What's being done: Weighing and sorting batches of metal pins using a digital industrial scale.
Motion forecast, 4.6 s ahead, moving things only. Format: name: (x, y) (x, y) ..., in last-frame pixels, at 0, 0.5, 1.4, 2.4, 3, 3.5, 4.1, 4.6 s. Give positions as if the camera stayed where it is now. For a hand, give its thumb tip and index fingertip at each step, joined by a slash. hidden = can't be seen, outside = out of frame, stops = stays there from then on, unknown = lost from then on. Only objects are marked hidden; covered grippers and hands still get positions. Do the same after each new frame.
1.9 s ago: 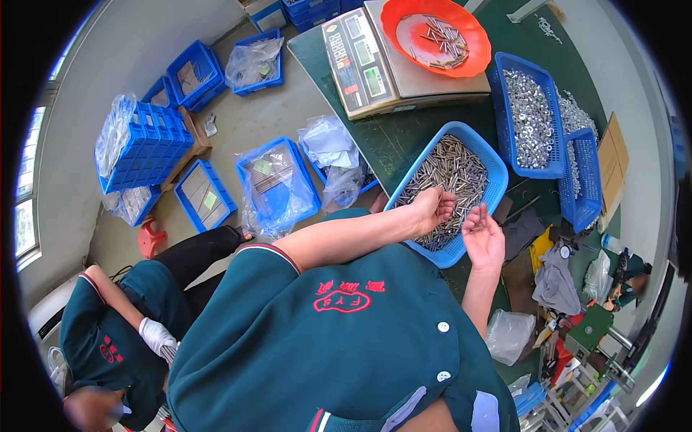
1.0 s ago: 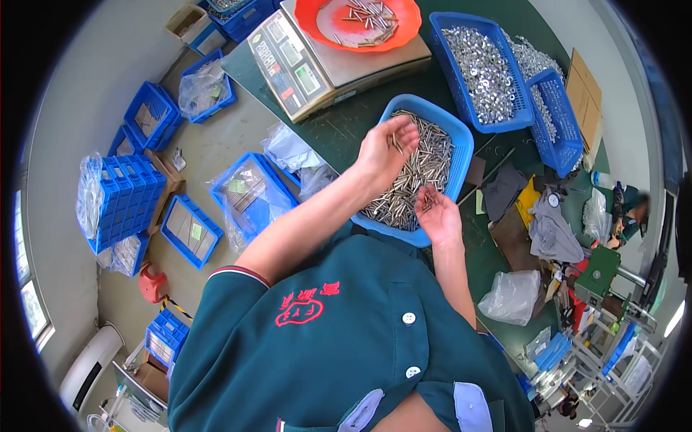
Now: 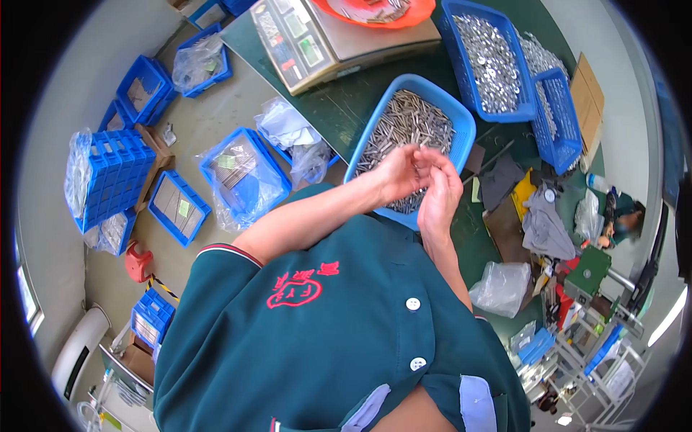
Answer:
small bunch of metal pins: (423, 171) (420, 165) outside hidden hidden hidden hidden hidden
handful of metal pins: hidden hidden hidden hidden (419, 141) (426, 153) (431, 152) (433, 158)
left hand: (411, 148)/(434, 154) (418, 146)/(439, 149) outside (398, 157)/(384, 125) (413, 130)/(407, 114) (426, 136)/(426, 132) (428, 139)/(429, 132) (431, 144)/(434, 139)
right hand: (431, 167)/(423, 156) (447, 170)/(432, 154) (441, 175)/(431, 172) (416, 166)/(441, 158) (432, 138)/(440, 131) (439, 140)/(427, 137) (446, 137)/(432, 132) (447, 147)/(434, 141)

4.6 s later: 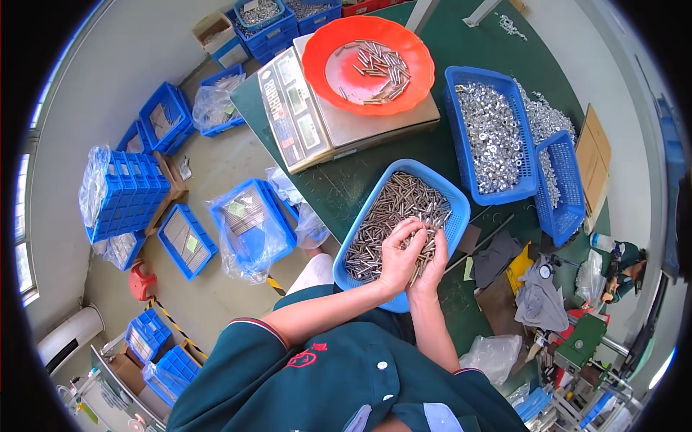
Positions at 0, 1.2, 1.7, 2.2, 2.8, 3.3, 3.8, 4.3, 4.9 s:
handful of metal pins: (422, 247) (374, 60) hidden hidden hidden hidden hidden hidden hidden
handful of metal pins: hidden hidden hidden hidden (399, 231) (400, 240) (412, 251) (429, 243) (381, 47)
left hand: (420, 235)/(424, 228) (356, 35)/(361, 33) (381, 64)/(385, 57) (393, 248)/(378, 217) (394, 232)/(377, 210) (399, 227)/(398, 222) (413, 241)/(415, 235) (430, 229)/(433, 224) (365, 27)/(367, 25)
right hand: (438, 235)/(425, 229) (374, 35)/(370, 35) (433, 74)/(420, 65) (431, 203)/(440, 193) (405, 217)/(407, 213) (413, 228)/(405, 217) (432, 239)/(422, 235) (452, 229)/(443, 224) (377, 20)/(373, 20)

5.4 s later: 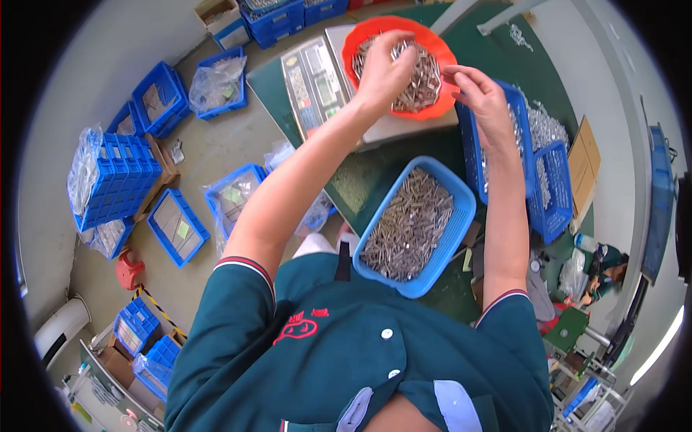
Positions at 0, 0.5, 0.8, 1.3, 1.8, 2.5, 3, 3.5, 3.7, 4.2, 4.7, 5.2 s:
handful of metal pins: hidden hidden hidden hidden (413, 251) (417, 229) (435, 238) (448, 229) (466, 181) (415, 54) hidden hidden
left hand: (404, 51)/(404, 39) (409, 222)/(413, 199) (409, 211)/(405, 188) (408, 235)/(396, 203) (410, 229)/(401, 203) (422, 222)/(421, 217) (439, 230)/(444, 224) (452, 219)/(456, 214) (469, 164)/(470, 160) (406, 37)/(410, 33) (407, 42)/(409, 26) (406, 231)/(413, 224)
right hand: (454, 76)/(441, 72) (421, 189)/(430, 176) (396, 229)/(403, 213) (414, 261)/(431, 248) (423, 247)/(425, 245) (431, 227)/(417, 220) (453, 234)/(440, 227) (466, 224)/(453, 216) (481, 171)/(468, 166) (423, 34)/(412, 31) (459, 49)/(443, 44) (430, 223)/(439, 214)

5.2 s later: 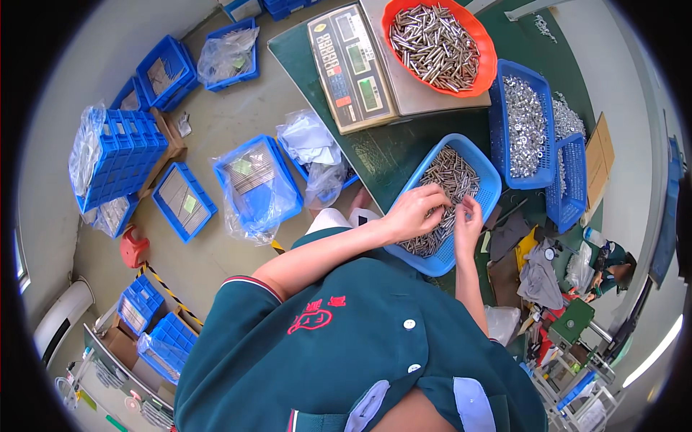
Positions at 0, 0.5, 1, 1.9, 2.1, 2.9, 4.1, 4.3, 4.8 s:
light blue plastic basket: (442, 204) (442, 204) (442, 204) (441, 207) (464, 223) (564, 134) (565, 95) (563, 87) (566, 82)
left hand: (436, 210)/(443, 204) (424, 215)/(427, 212) (419, 215)/(426, 211) (413, 186)/(416, 156) (436, 200)/(434, 169) (510, 117)/(499, 95) (498, 89)/(493, 83) (494, 85)/(490, 79) (498, 79)/(497, 77)
right hand: (455, 204)/(464, 195) (428, 192)/(449, 176) (429, 192)/(448, 176) (462, 239)/(486, 225) (491, 253)/(510, 228) (613, 138)/(601, 92) (610, 73)/(582, 27) (607, 63)/(577, 17) (611, 58)/(578, 11)

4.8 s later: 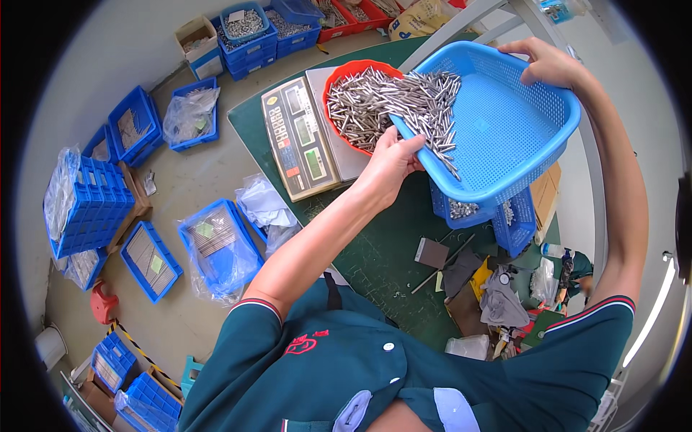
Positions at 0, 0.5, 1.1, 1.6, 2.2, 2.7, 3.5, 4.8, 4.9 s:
light blue plastic basket: (486, 124) (496, 137) (500, 134) (479, 176) (471, 236) (466, 257) (476, 258) (498, 132) (497, 128)
left hand: (422, 137)/(422, 134) (441, 148)/(439, 144) (439, 146)/(435, 138) (416, 168)/(407, 136) (427, 221)/(433, 173) (432, 243)/(438, 197) (440, 253)/(440, 216) (440, 152)/(436, 142) (438, 150)/(435, 141)
right hand: (531, 86)/(501, 49) (543, 98)/(515, 63) (547, 100)/(519, 63) (522, 171)/(521, 134) (486, 256)/(507, 233) (480, 277)/(501, 257) (509, 273)/(521, 244) (548, 94)/(519, 56) (546, 89)/(516, 51)

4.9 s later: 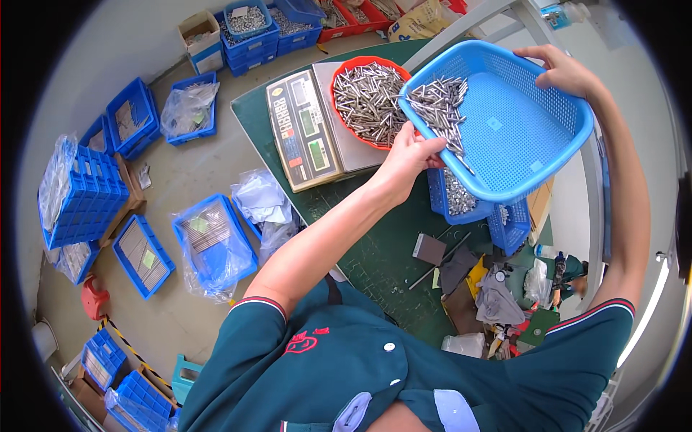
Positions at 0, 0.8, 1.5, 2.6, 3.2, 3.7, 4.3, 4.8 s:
light blue plastic basket: (497, 122) (490, 100) (498, 109) (478, 230) (401, 259) (381, 245) stops
left hand: (442, 141)/(439, 133) (439, 131)/(438, 126) (451, 138)/(448, 136) (442, 231)/(441, 188) (370, 242)/(379, 211) (351, 229)/(357, 203) (230, 284)/(224, 273) (230, 322)/(229, 319)
right hand: (542, 88)/(515, 53) (527, 53)/(493, 25) (538, 62)/(504, 34) (516, 253)/(529, 225) (429, 287)/(448, 270) (399, 270)/(428, 262) (349, 102)/(380, 69) (374, 81)/(377, 82)

